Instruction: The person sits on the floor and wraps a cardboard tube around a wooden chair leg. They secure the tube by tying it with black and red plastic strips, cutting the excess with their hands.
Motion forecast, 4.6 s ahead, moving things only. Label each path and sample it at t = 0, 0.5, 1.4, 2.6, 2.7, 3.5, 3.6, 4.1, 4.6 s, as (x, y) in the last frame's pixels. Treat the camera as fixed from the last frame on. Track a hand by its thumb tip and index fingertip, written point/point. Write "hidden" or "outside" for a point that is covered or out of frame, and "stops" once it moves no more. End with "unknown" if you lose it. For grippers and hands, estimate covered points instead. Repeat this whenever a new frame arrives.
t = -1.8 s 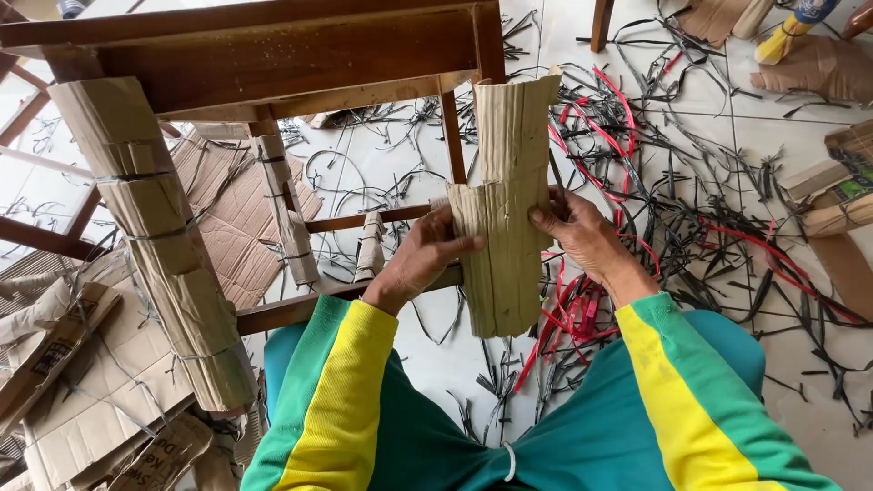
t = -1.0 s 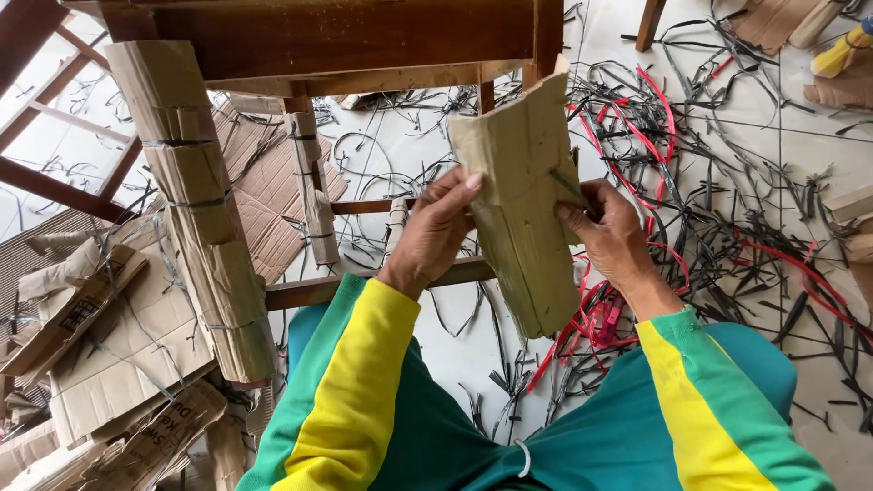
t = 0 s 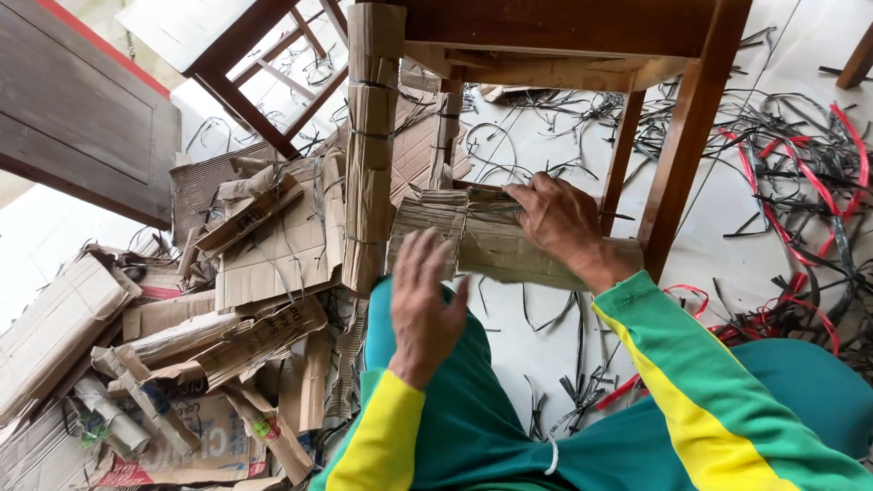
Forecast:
black plastic strip: (607, 214) hidden hidden (583, 283) (617, 264) (625, 266) (627, 266) (633, 262) (628, 257)
left hand: (470, 274)/(452, 239) (493, 263)/(496, 224) (482, 258)/(495, 217) (575, 271)/(584, 246) (575, 270)/(582, 251) (595, 236)/(601, 224) (600, 239)/(594, 249) (590, 232)/(599, 227) (603, 246)/(604, 250)
right hand: (520, 213)/(513, 194) (563, 272)/(560, 244) (624, 259)/(618, 256) (584, 281)/(584, 274) (589, 271)/(588, 278) (591, 262)/(593, 272) (597, 260)/(593, 273) (604, 252)/(593, 266) (598, 244)/(592, 265)

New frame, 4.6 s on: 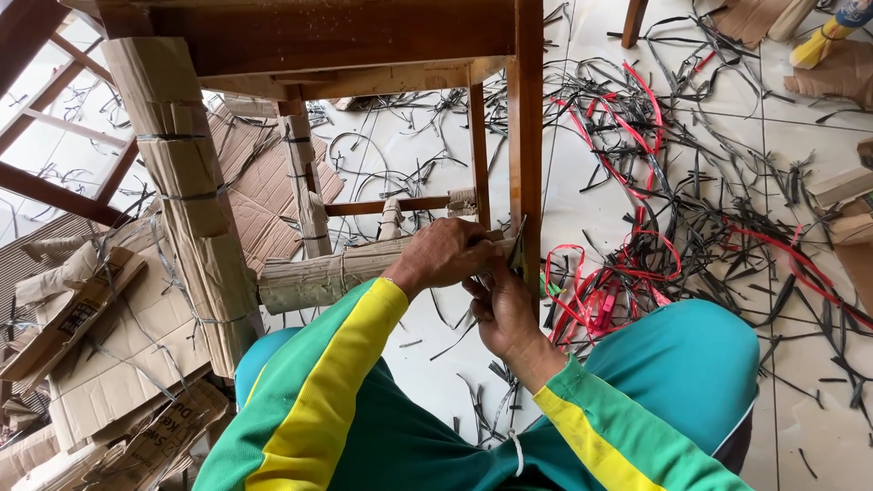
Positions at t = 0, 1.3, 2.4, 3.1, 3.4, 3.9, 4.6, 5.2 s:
black plastic strip: (516, 248) (522, 246) (514, 285) (510, 285) (514, 279) (518, 257) (498, 249) (496, 265)
left hand: (490, 246)/(493, 246) (488, 239)/(478, 245) (507, 268)/(494, 263) (507, 298)/(497, 277) (505, 292)/(498, 271) (521, 258)/(507, 261) (494, 263)/(489, 265) (491, 244)/(494, 258)
right hand: (485, 244)/(486, 264) (494, 246)/(490, 256) (484, 291)/(491, 308) (482, 286)/(482, 302) (483, 285)/(485, 287) (485, 278)/(490, 276) (487, 284)/(482, 291) (484, 264)/(472, 268)

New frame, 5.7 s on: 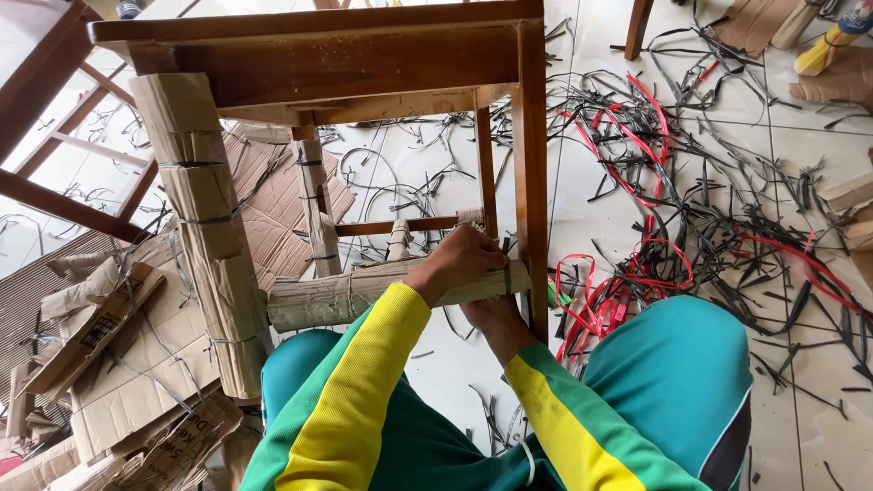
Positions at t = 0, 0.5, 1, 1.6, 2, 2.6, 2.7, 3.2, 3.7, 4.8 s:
left hand: (507, 261)/(505, 264) (509, 264)/(512, 252) (508, 265)/(509, 247) (505, 252)/(503, 250) (515, 242)/(505, 248) (525, 252)/(513, 251) (525, 251)/(514, 251) (519, 232)/(512, 248) (501, 267)/(512, 239) (493, 268)/(500, 263)
right hand: (494, 241)/(487, 254) (467, 304)/(454, 314) (503, 285)/(516, 266) (513, 255)/(523, 264) (509, 268)/(517, 269) (513, 271)/(515, 275) (510, 271)/(511, 276) (513, 268)/(508, 266) (518, 267)/(520, 270) (524, 266)/(525, 273)

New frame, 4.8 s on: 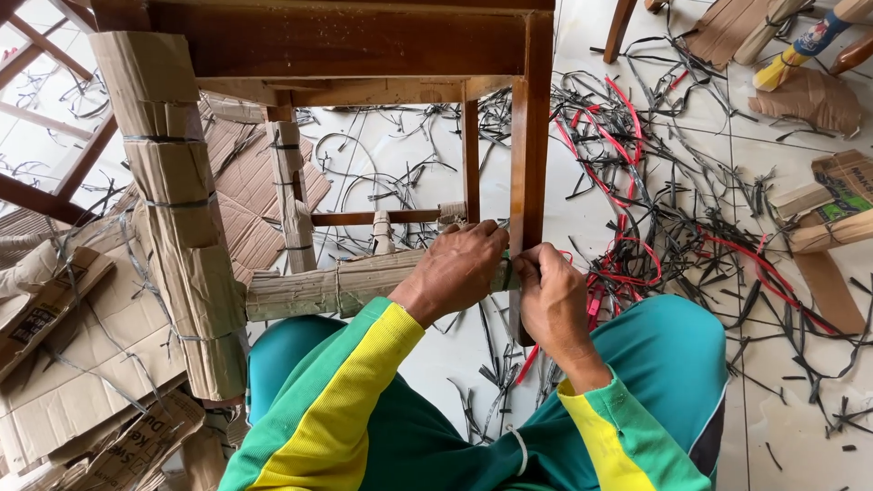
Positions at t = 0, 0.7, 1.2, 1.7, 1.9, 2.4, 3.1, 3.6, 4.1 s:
left hand: (489, 261)/(496, 256) (502, 246)/(508, 252) (511, 265)/(506, 260) (509, 274)/(505, 271) (507, 268)/(499, 265) (508, 263)/(508, 246) (496, 269)/(508, 229) (503, 267)/(514, 228) (501, 267)/(505, 258)
right hand: (521, 259)/(521, 266) (512, 277)/(513, 283) (522, 278)/(524, 286) (529, 262)/(523, 243) (520, 272)/(515, 245) (522, 272)/(515, 264) (513, 264)/(512, 262) (525, 270)/(520, 272) (520, 268)/(517, 269)

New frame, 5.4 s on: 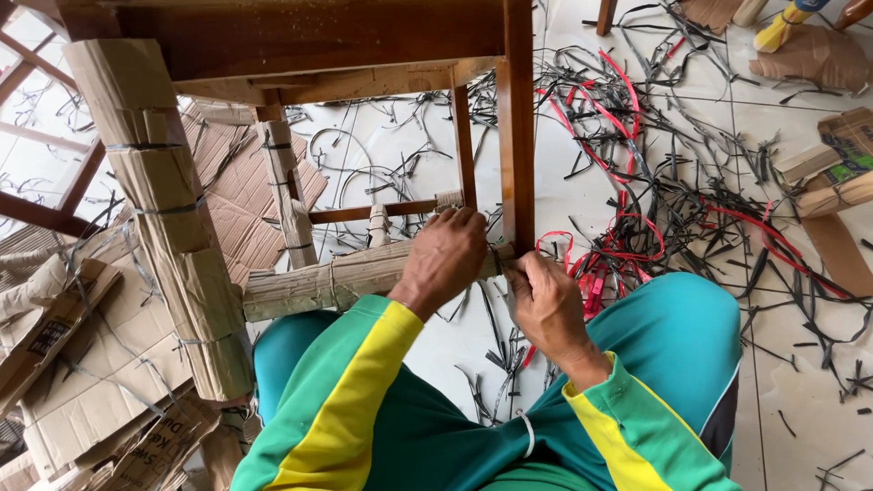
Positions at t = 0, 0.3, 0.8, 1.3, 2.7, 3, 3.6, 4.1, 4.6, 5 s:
creased cardboard sheet: (377, 276) (387, 279) (380, 275) (390, 275) (418, 263) stops
partly wrapped wooden chair: (344, 89) (344, 89) (350, 86) (359, 86) (366, 78) (374, 74) (360, 87) (366, 82) (374, 65) (376, 70)
black plastic strip: (496, 258) (543, 222) stops
left hand: (480, 240)/(480, 237) (449, 271)/(436, 231) (422, 286)/(428, 258) (362, 298)/(359, 259) outside/(83, 0) outside outside/(90, 9) (267, 354)/(228, 343) (282, 309)/(251, 307) (329, 306)/(294, 280)
right hand: (510, 269)/(512, 274) (501, 288)/(534, 254) (506, 277)/(515, 279) (519, 272)/(524, 272) (573, 231)/(532, 271) (575, 228)/(533, 273) (580, 227)/(540, 268) (577, 222)/(542, 272) (573, 194)/(567, 240) (573, 191)/(537, 222)

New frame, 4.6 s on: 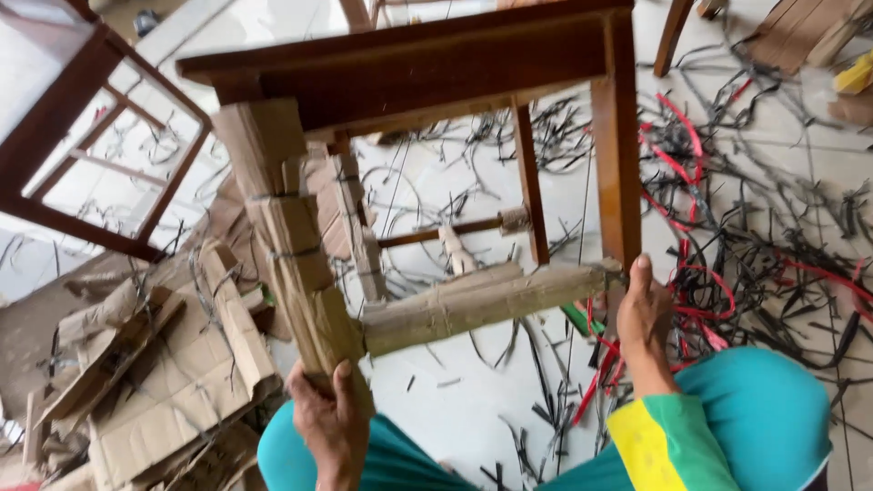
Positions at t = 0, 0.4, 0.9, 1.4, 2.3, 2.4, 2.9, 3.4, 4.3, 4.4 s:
creased cardboard sheet: (480, 306) (480, 306) (504, 305) (520, 317) (520, 316) (521, 316) (519, 313) (514, 313) (520, 317) (523, 319)
partly wrapped wooden chair: (443, 125) (445, 130) (463, 136) stops
left hand: (342, 365)/(309, 357) (389, 366)/(358, 340) (425, 331)/(428, 309) (432, 362)/(437, 299) (443, 296)/(419, 316) (443, 295)/(420, 318) (442, 296)/(422, 320) (453, 314)/(429, 316) (424, 357)/(430, 317) (421, 366)/(436, 313)
right hand: (645, 258)/(637, 305) (647, 257)/(603, 283) (607, 295)/(608, 283) (452, 366)/(426, 334) (438, 337)/(436, 323) (438, 338)/(437, 324) (439, 341)/(442, 325) (427, 337)/(440, 331) (432, 354)/(433, 347) (431, 352)/(435, 345)

